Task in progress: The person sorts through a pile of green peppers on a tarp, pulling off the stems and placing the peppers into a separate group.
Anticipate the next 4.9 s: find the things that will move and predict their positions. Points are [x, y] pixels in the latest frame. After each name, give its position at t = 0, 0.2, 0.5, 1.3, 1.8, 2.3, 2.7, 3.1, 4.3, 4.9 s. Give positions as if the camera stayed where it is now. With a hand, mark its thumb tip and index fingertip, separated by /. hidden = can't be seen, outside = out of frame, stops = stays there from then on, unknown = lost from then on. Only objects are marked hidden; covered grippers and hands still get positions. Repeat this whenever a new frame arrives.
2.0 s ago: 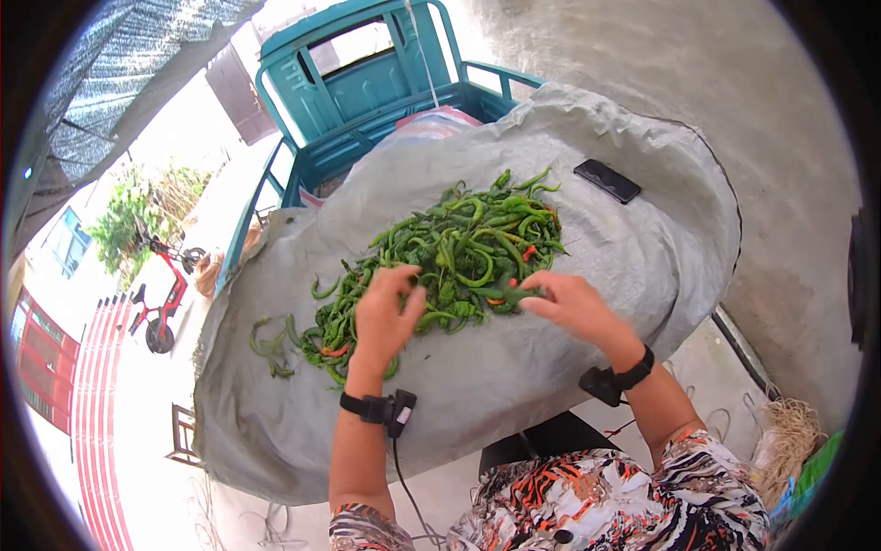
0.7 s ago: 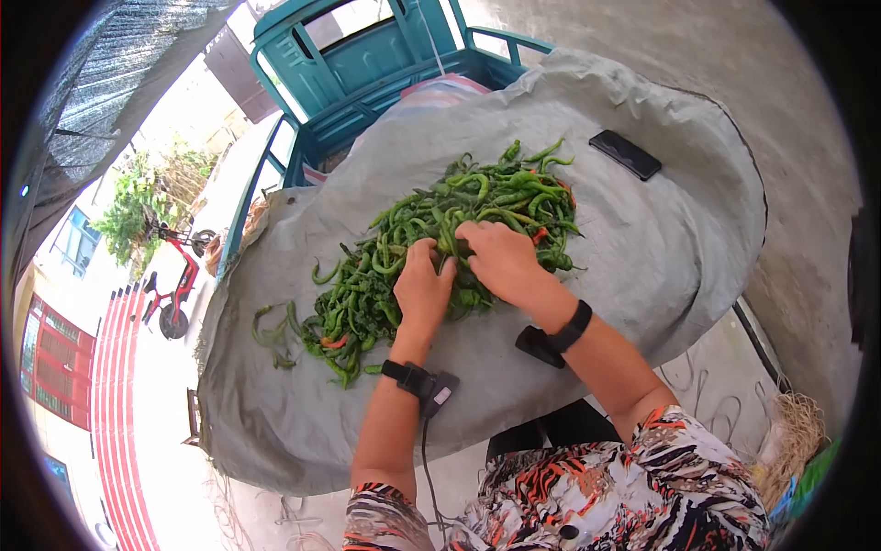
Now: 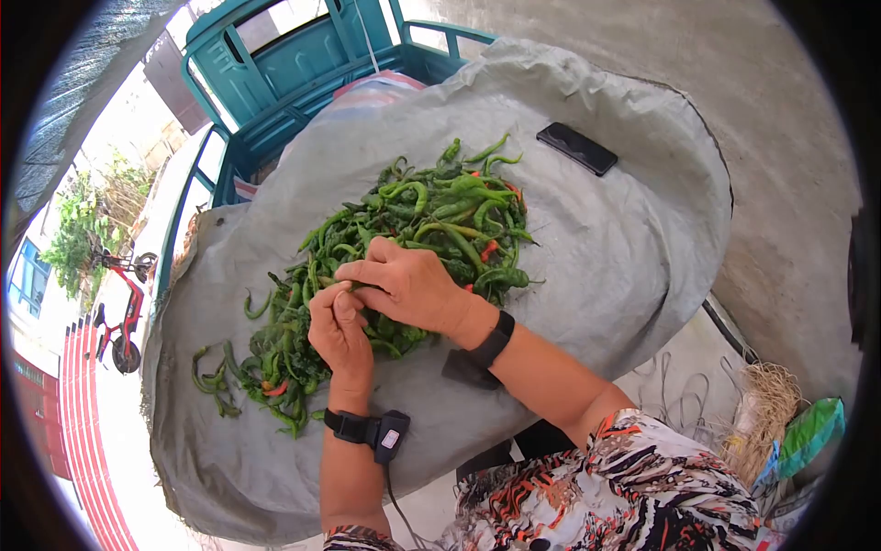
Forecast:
thick light green pepper: [352, 285] [381, 259] [428, 218] hidden hidden hidden hidden hidden hidden hidden
thick green pepper: hidden hidden hidden [386, 265] [374, 265] [416, 242] hidden hidden hidden hidden
tapered bright green pepper: hidden hidden hidden hidden hidden hidden hidden [415, 234] [412, 244] [425, 286]
left hand: [342, 294]/[342, 281] [336, 300]/[321, 279] [394, 296]/[387, 273] [375, 295]/[360, 270] [376, 290]/[359, 269] [415, 297]/[407, 280] [396, 298]/[394, 289] [387, 309]/[365, 276] [376, 293]/[354, 278] [392, 297]/[370, 274]
right hand: [360, 292]/[351, 273] [374, 252]/[375, 243] [458, 185]/[458, 186] [469, 181]/[464, 177] [392, 245]/[392, 237] [452, 188]/[438, 183] [398, 254]/[402, 240] [422, 212]/[424, 201] [419, 203]/[400, 189] [406, 228]/[401, 243]

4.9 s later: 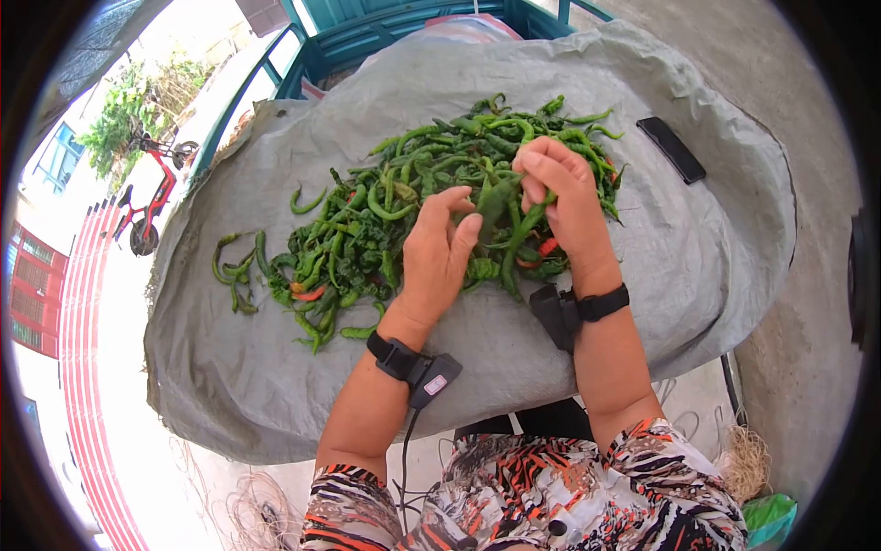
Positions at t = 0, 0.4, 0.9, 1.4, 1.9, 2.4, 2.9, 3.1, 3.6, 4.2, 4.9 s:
long curved light green pepper: hidden [474, 174] [437, 158] [416, 154] [469, 140] [485, 138] [499, 136] stops
tapered bright green pepper: [529, 223] [552, 187] [477, 192] hidden hidden hidden hidden hidden hidden hidden hidden
left hand: [483, 224]/[465, 193] [475, 223]/[480, 203] [469, 219]/[463, 188] [444, 206]/[402, 166] [462, 213]/[442, 171] [453, 214]/[437, 173] [452, 211]/[431, 173] [454, 211]/[433, 174] [457, 205]/[429, 174] [450, 211]/[448, 202] [477, 223]/[465, 191]
right hand: [529, 156]/[516, 170] [579, 133]/[557, 119] [510, 159]/[488, 143] [518, 167]/[526, 137] [499, 168]/[496, 144] [489, 198]/[477, 189] [475, 196]/[477, 187] [487, 175]/[485, 170] [474, 183]/[465, 175] [488, 205]/[471, 190] [498, 167]/[493, 166]

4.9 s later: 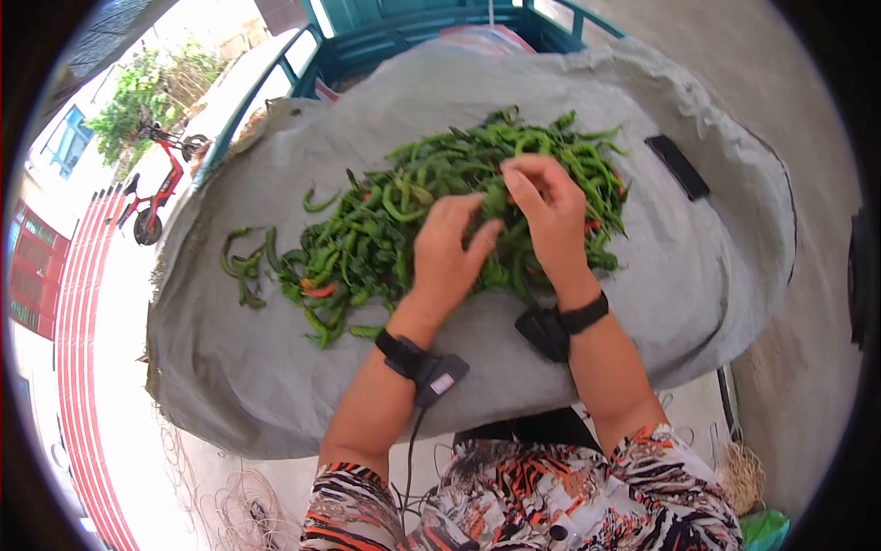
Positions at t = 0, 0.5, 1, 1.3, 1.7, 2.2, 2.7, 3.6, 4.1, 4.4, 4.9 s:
left hand: [491, 228]/[481, 197] [484, 223]/[479, 188] [543, 311]/[539, 282] [558, 343]/[558, 305] [562, 335]/[566, 300] [592, 304]/[589, 296] [572, 317]/[577, 299] [393, 260]/[401, 257] [368, 263]/[373, 247] [356, 283]/[361, 272] [340, 256]/[337, 239]
right hand: [515, 176]/[510, 174] [504, 176]/[503, 174] [529, 163]/[529, 154] [542, 148]/[539, 138] [525, 133]/[519, 128] [506, 158]/[501, 149] [502, 175]/[497, 167] [436, 216]/[434, 219] [443, 254]/[437, 226] [449, 259]/[437, 240] [443, 253]/[437, 229]

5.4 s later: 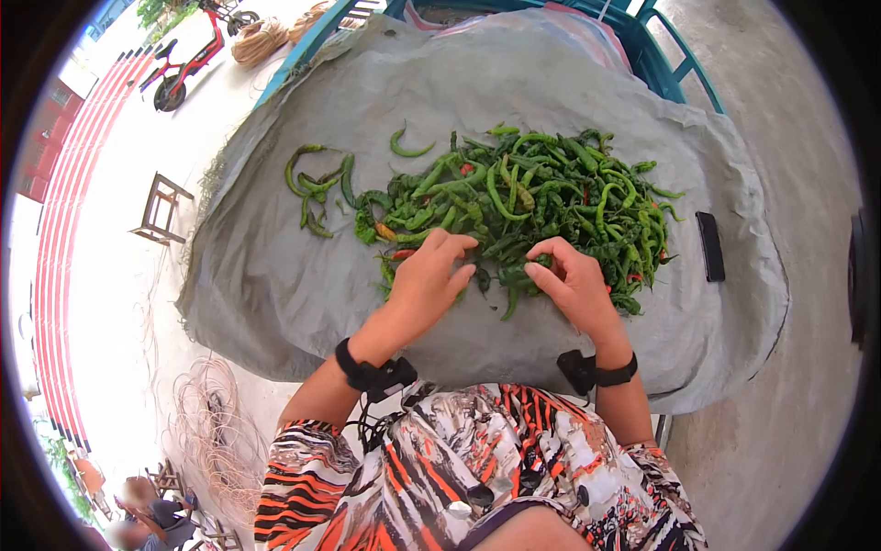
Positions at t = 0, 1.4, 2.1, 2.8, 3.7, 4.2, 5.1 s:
left hand: [470, 274]/[473, 241] [506, 292]/[507, 279] [509, 258]/[509, 237] [497, 228]/[497, 193] [498, 239]/[492, 217] [510, 217]/[512, 201] [517, 265]/[530, 248]
right hand: [532, 265]/[536, 250] [542, 267]/[543, 259] [539, 275]/[534, 258] [543, 276]/[538, 260] [547, 276]/[546, 249] [556, 258]/[557, 225] [574, 244]/[555, 252]

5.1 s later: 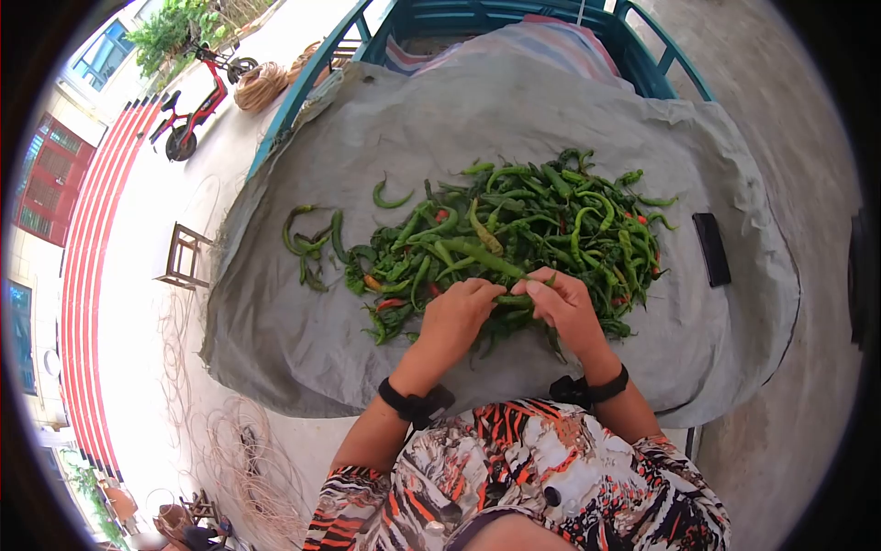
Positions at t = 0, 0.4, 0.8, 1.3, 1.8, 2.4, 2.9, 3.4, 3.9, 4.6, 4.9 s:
orange-green pepper: [391, 303] [391, 303] [391, 303] [391, 303] [423, 307] [469, 311] [486, 293] [471, 304] [478, 301] [465, 301] [468, 301]
long green pepper: [487, 258] [480, 277] [479, 286] [474, 287] [474, 287] [474, 287] hidden hidden hidden hidden hidden
plump curved green pepper: hidden hidden hidden hidden hidden hidden hidden hidden hidden [393, 302] [427, 305]
left hand: [488, 305]/[499, 289] [449, 319]/[465, 293] [460, 327]/[473, 307] [447, 337]/[460, 317] [400, 293]/[398, 276] [424, 315]/[429, 297] [383, 335]/[363, 324] [420, 349]/[413, 333] [401, 319]/[395, 301] [382, 316]/[376, 309] [397, 319]/[395, 312]
right hand: [533, 283]/[518, 292] [533, 274]/[520, 274] [518, 304]/[498, 298] [543, 292]/[533, 301] [511, 336]/[504, 332] [486, 327]/[474, 308] [510, 308]/[508, 286] [483, 332]/[475, 307] [510, 305]/[502, 292] [470, 322]/[460, 298] [439, 323]/[433, 285]

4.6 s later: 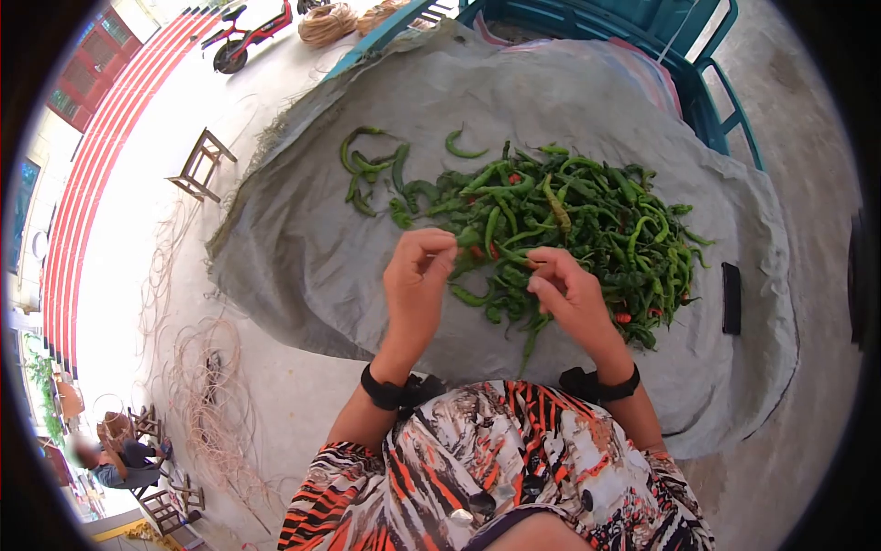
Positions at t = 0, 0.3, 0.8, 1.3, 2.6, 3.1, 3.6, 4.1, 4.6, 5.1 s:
orange-green pepper: [530, 263] [534, 263] [540, 264] [547, 264] [539, 260] [549, 261] [544, 261] [541, 267] [539, 269] hidden
plump curved green pepper: [467, 238] [503, 251] [509, 237] [558, 231] hidden hidden hidden hidden hidden hidden
left hand: [450, 250]/[447, 241] [472, 254]/[472, 247] [475, 249]/[473, 240] [500, 296]/[500, 264] [450, 238]/[456, 212] [494, 265]/[501, 236] [435, 229]/[438, 198] [435, 203]/[454, 168] [499, 234]/[511, 218] [527, 250]/[529, 227]
right hand: [536, 283]/[531, 257] [508, 274]/[509, 235] [533, 258]/[530, 255] [581, 249]/[577, 241] [588, 274]/[589, 269] [553, 277]/[553, 249] [567, 263]/[573, 236] [566, 288]/[566, 264] [559, 293]/[556, 269] [572, 254]/[564, 244]

